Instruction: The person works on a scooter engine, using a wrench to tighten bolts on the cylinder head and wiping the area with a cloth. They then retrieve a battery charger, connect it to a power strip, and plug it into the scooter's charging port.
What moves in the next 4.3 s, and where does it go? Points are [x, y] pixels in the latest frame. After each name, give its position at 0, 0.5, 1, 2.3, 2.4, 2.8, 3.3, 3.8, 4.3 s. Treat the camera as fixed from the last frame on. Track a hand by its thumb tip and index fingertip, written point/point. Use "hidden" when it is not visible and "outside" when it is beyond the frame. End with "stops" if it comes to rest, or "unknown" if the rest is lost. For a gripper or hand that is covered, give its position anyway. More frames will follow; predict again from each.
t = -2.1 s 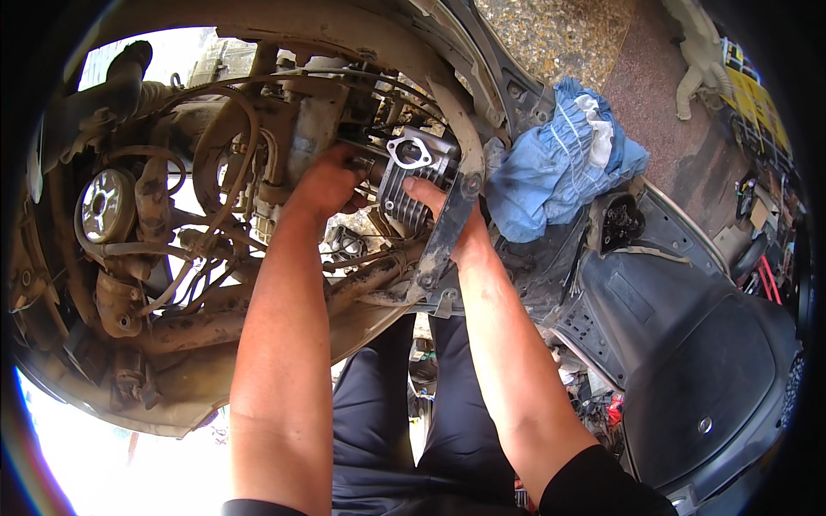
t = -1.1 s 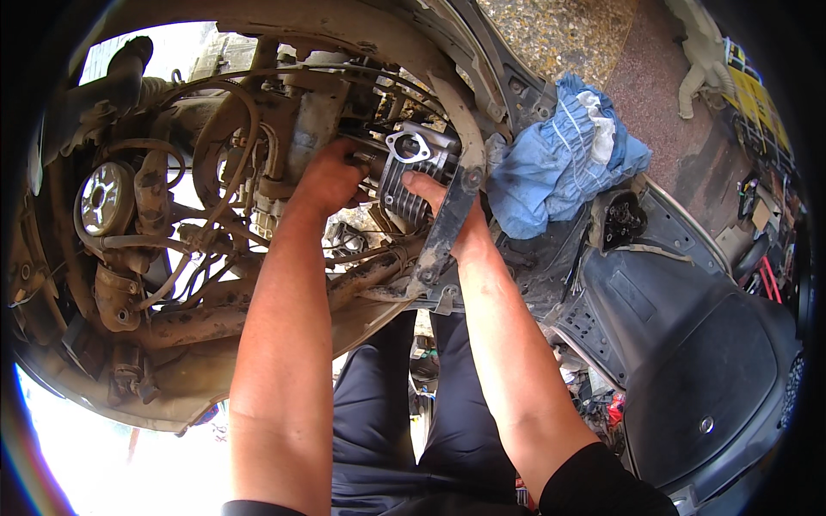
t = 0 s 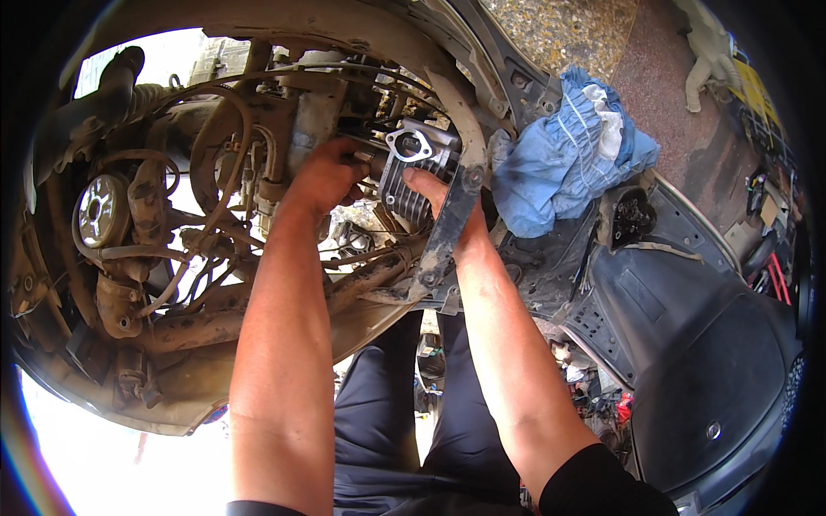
left hand: [368, 168]/[364, 147] [366, 172]/[367, 150] [363, 173]/[366, 153] [361, 171]/[366, 150] [363, 172]/[368, 153] [361, 178]/[370, 157] stops

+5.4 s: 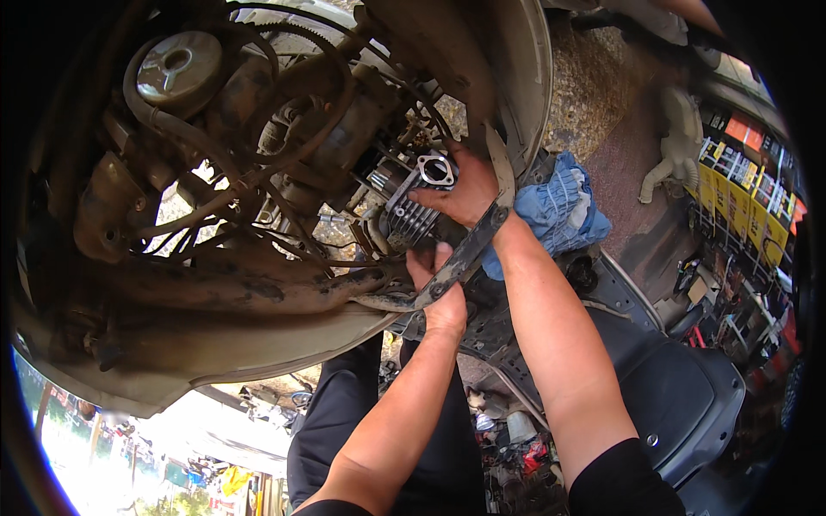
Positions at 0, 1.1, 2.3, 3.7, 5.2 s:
left hand: [441, 242]/[414, 246] [416, 202]/[412, 195] [414, 199]/[410, 194] [408, 198]/[409, 192] [469, 272]/[482, 274]
right hand: [411, 194]/[442, 146] [422, 182]/[443, 170] [419, 183]/[443, 174] [417, 186]/[439, 173] [471, 257]/[494, 241]

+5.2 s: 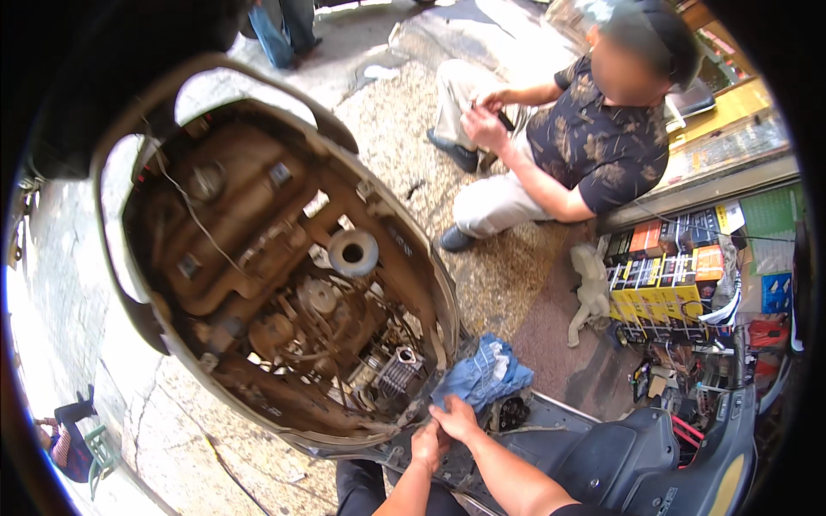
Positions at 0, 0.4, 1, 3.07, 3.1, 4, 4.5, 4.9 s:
left hand: [431, 418]/[440, 421] [411, 435]/[410, 438] [404, 441]/[405, 445] [441, 418]/[420, 407] [443, 415]/[422, 404] [396, 394]/[388, 396] [388, 375]/[389, 370] [391, 374]/[387, 371]
right hand: [430, 407]/[446, 398] [433, 425]/[444, 419] [438, 430]/[449, 424] [458, 396]/[482, 376] [458, 395]/[482, 375] [428, 387]/[438, 365] [392, 364]/[403, 345] [395, 365]/[406, 354]

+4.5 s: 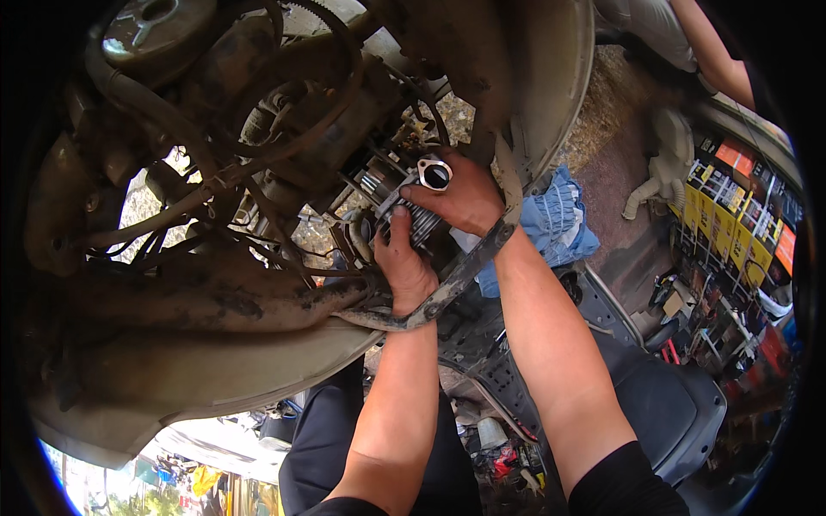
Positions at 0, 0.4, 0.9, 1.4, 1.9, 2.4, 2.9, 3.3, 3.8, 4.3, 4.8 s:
left hand: [396, 208]/[399, 197] [402, 207]/[394, 199] [392, 211]/[395, 200] [386, 212]/[391, 202] [382, 207]/[388, 197] [389, 210]/[387, 196] [387, 209]/[386, 197] [382, 207]/[394, 203] stops
right hand: [406, 190]/[428, 158] [411, 193]/[432, 175] [406, 190]/[431, 173] [406, 193]/[433, 172] [401, 189]/[428, 167] [399, 189]/[428, 166] [401, 193]/[429, 158] [454, 203]/[452, 198] [452, 205]/[441, 208] [440, 225]/[438, 200] [420, 212]/[450, 171]

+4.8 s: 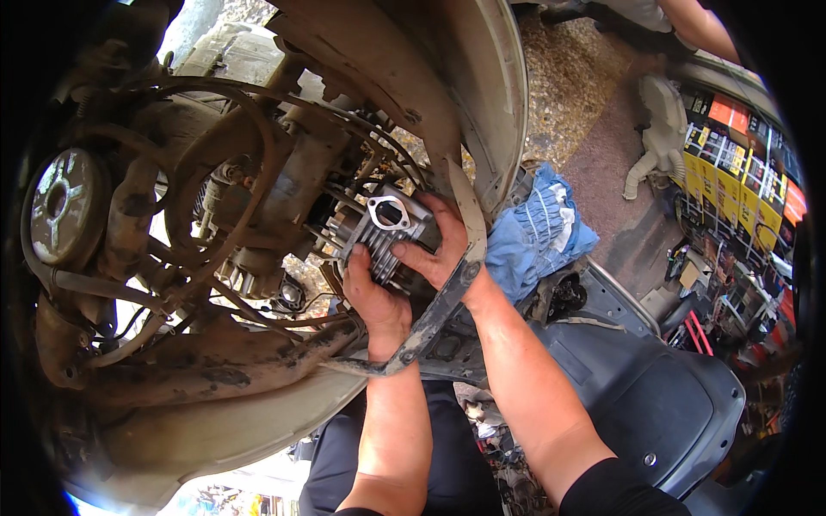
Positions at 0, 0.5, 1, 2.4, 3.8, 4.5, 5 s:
finned metal engine cylinder: [385, 236] [382, 236] [374, 239] [358, 231] [323, 218] [337, 222] [340, 220]
left hand: [356, 248]/[369, 234] [355, 246]/[368, 236] [339, 275]/[362, 245] [383, 175]/[367, 169] [347, 163]/[346, 155] [347, 168]/[357, 163] [353, 163]/[360, 157]
right hand: [394, 248]/[420, 198] [382, 232]/[395, 200] [384, 231]/[403, 197] [405, 177]/[367, 175] [409, 229]/[395, 221] [511, 337]/[513, 335] [509, 335]/[511, 335]

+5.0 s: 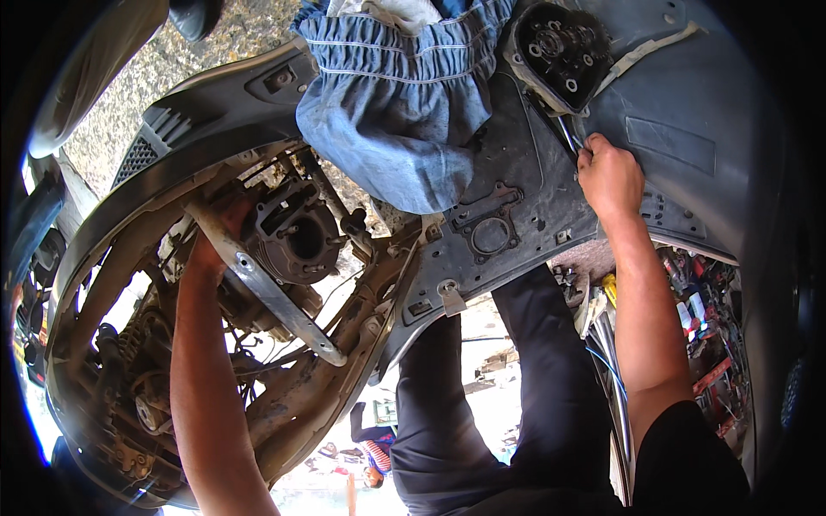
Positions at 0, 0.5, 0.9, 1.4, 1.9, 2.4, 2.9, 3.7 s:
thin silver metal tool: [573, 139] [570, 138] [596, 151] [378, 217] [307, 201] [298, 209] [281, 222] [285, 196]
left hand: [248, 207]/[255, 191] [247, 212]/[254, 185] [248, 211]/[256, 180] [246, 211]/[250, 188] [242, 206]/[245, 187] [235, 210]/[241, 188] [239, 212]/[238, 191] [240, 214]/[241, 195]
right hand: [584, 150]/[589, 147] [583, 151]/[584, 144] [596, 154]/[600, 144] [389, 224]/[391, 215] [314, 203]/[314, 195] [304, 215]/[297, 208] [298, 227]/[283, 220] [286, 201]/[281, 193]

